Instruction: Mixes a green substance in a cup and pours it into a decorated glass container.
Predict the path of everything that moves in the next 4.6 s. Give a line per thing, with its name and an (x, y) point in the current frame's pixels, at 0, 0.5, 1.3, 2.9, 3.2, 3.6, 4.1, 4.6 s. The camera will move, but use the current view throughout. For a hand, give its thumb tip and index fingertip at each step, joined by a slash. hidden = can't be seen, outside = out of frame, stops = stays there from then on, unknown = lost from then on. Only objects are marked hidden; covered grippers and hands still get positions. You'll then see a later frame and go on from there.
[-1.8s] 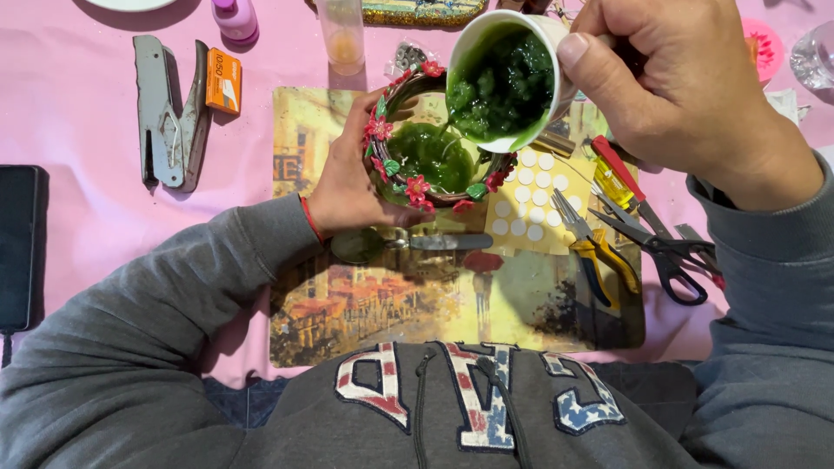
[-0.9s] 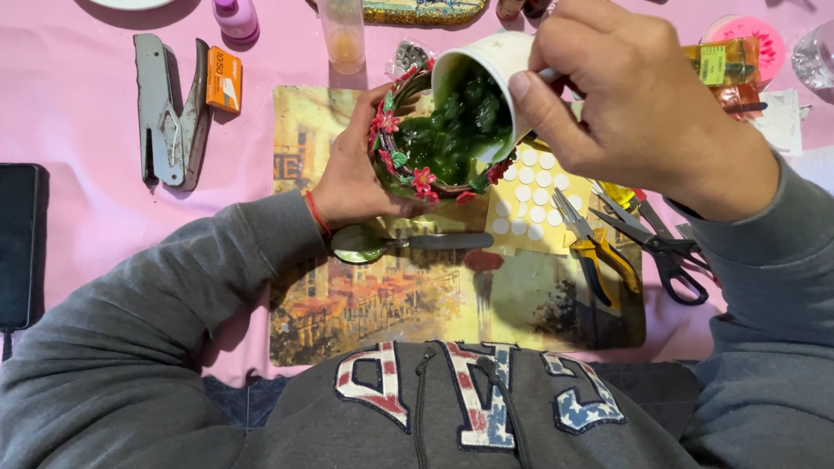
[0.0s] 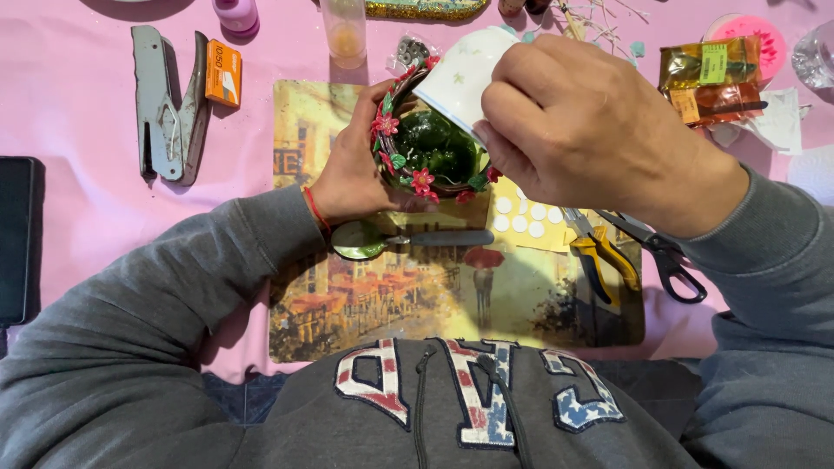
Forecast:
white ceramic cup: (469, 83) (452, 104) (445, 116) (497, 61) (480, 74) (456, 77) stops
left hand: (432, 204)/(401, 86) (431, 211)/(406, 87) (431, 208)/(402, 85) (367, 200)/(379, 21) (409, 52)/outside (425, 88)/(477, 5) (422, 97)/(472, 35) (422, 89)/(470, 43)
right hand: (486, 113)/(511, 113) (472, 147)/(489, 144) (464, 156)/(483, 158) (561, 24)/(544, 33) (539, 57)/(542, 62) (513, 80)/(520, 89) (500, 77)/(534, 96) (600, 183)/(610, 144)

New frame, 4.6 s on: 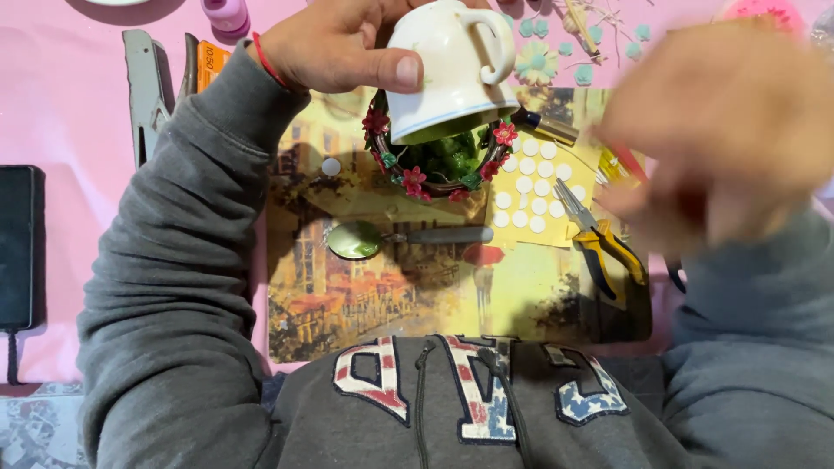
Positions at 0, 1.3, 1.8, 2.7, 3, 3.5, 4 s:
spoon with gray handle: (409, 236) (520, 133) (514, 143) (533, 151) (529, 152) (537, 159) (529, 156)
left hand: (409, 82)/(458, 32) (409, 41)/(444, 32) (406, 45)/(436, 35) (417, 72)/(449, 32) (417, 72)/(449, 22) (413, 68)/(445, 26) (422, 75)/(453, 24)
right hand: (591, 176)/(600, 135) (567, 134)/(557, 125) (564, 153)/(567, 178) (583, 148)/(592, 160) (587, 157)/(583, 165) (584, 161)/(595, 170) (580, 150)/(589, 171)

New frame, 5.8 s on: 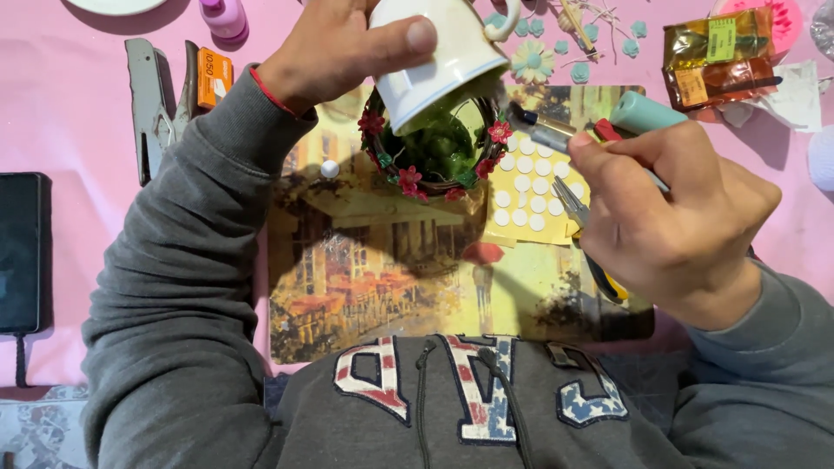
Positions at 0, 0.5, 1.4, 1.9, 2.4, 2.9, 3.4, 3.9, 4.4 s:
spoon with gray handle: (537, 133) (517, 140) (509, 117) (515, 160) (541, 133) (526, 149) (509, 166) (529, 130) (514, 148)
left hand: (425, 38)/(427, 22) (442, 26)/(437, 31) (459, 32)/(456, 20) (447, 31)/(440, 31) (429, 24)/(431, 16) (432, 24)/(432, 14) (415, 17)/(414, 11) stops
right hand: (605, 140)/(589, 140) (558, 139)/(570, 151) (556, 114)/(554, 126) (564, 156)/(577, 181) (592, 127)/(611, 152) (582, 162)/(590, 169) (561, 173)/(568, 181) (588, 149)/(589, 142) (560, 154)/(571, 163)

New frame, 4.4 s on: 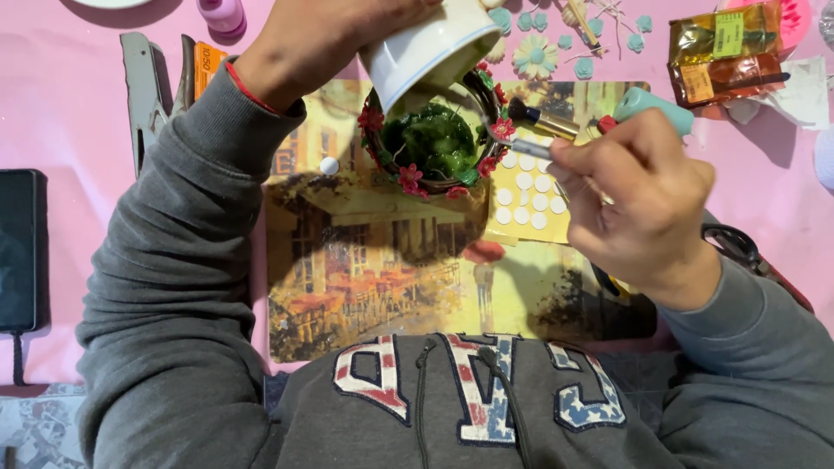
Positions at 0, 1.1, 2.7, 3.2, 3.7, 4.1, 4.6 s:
white ceramic cup: (427, 47) (441, 49) hidden hidden (419, 34) (424, 35) (232, 66)
spoon with gray handle: (515, 145) (515, 155) (525, 132) (510, 128) (515, 117) (525, 119) (472, 121)
left hand: (419, 11)/(414, 5) (395, 16)/(394, 31) unknown
right hand: (562, 150)/(573, 160) (573, 152)/(582, 173) (583, 148)/(587, 140) (573, 121)/(561, 120) (570, 122)/(556, 100) (584, 119)/(572, 108) (512, 114)/(502, 103)

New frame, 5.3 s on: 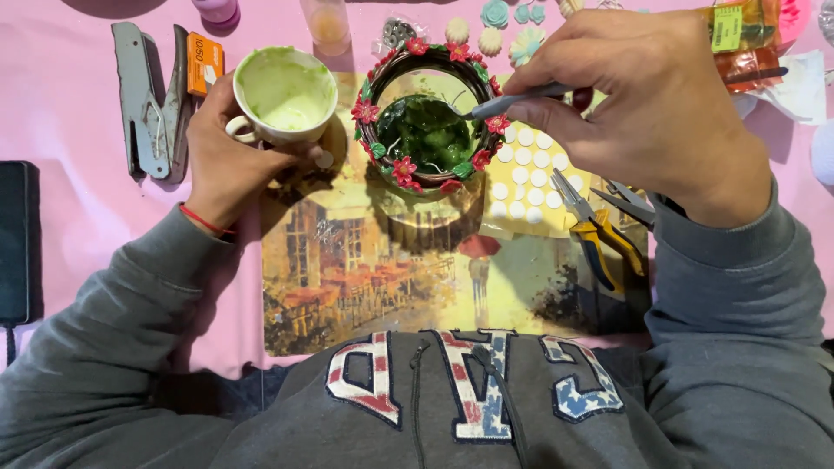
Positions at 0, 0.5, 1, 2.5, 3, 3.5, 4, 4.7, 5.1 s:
glass jar with red flower rim: (429, 122) (429, 122) (427, 120) (443, 159) (443, 158) (443, 158) (442, 158) (445, 159) (455, 169)
spoon with gray handle: (480, 111) (483, 113) (482, 116) (454, 152) (461, 148) (474, 151) (470, 152) (464, 150) (483, 176)
left hand: (303, 153)/(263, 74) (366, 216)/(269, 114) (426, 198)/(340, 77) (435, 231)/(392, 117) (435, 230)/(391, 116) (436, 232)/(392, 117) (431, 230)/(392, 114) (422, 242)/(398, 106) (408, 138)/(409, 112)
right hand: (513, 106)/(514, 88) (521, 107)/(540, 76) (508, 106)/(540, 55) (483, 135)/(499, 119) (486, 132)/(501, 115) (495, 132)/(508, 119) (490, 139)/(502, 130) (485, 153)/(488, 140) (512, 181)/(515, 163)

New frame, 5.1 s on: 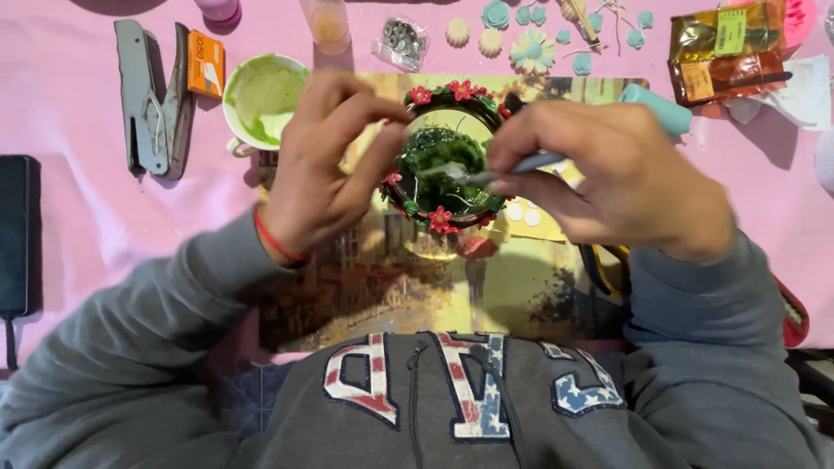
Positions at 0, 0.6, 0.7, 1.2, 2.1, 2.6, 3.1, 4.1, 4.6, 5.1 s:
spoon with gray handle: (477, 177) (498, 200) (497, 200) (505, 190) (503, 175) (509, 172) (503, 141) (508, 142) (523, 153) (540, 151)
left hand: (402, 139)/(405, 112) (480, 117)/(460, 113) (477, 120)/(457, 114) (465, 140)/(436, 142) (450, 130)/(422, 130) (447, 121)/(425, 120) (449, 115)/(432, 117) (457, 114)/(441, 116) (469, 111)/(446, 110) (414, 91)/(396, 82)
right hand: (506, 183)/(508, 165) (539, 202)/(531, 196) (538, 202)/(526, 196) (534, 198)/(531, 181) (526, 173)/(529, 160) (536, 160)/(547, 154) (520, 131)/(534, 125) (527, 144)/(537, 131) (540, 158)/(549, 141) (563, 151)/(575, 140)

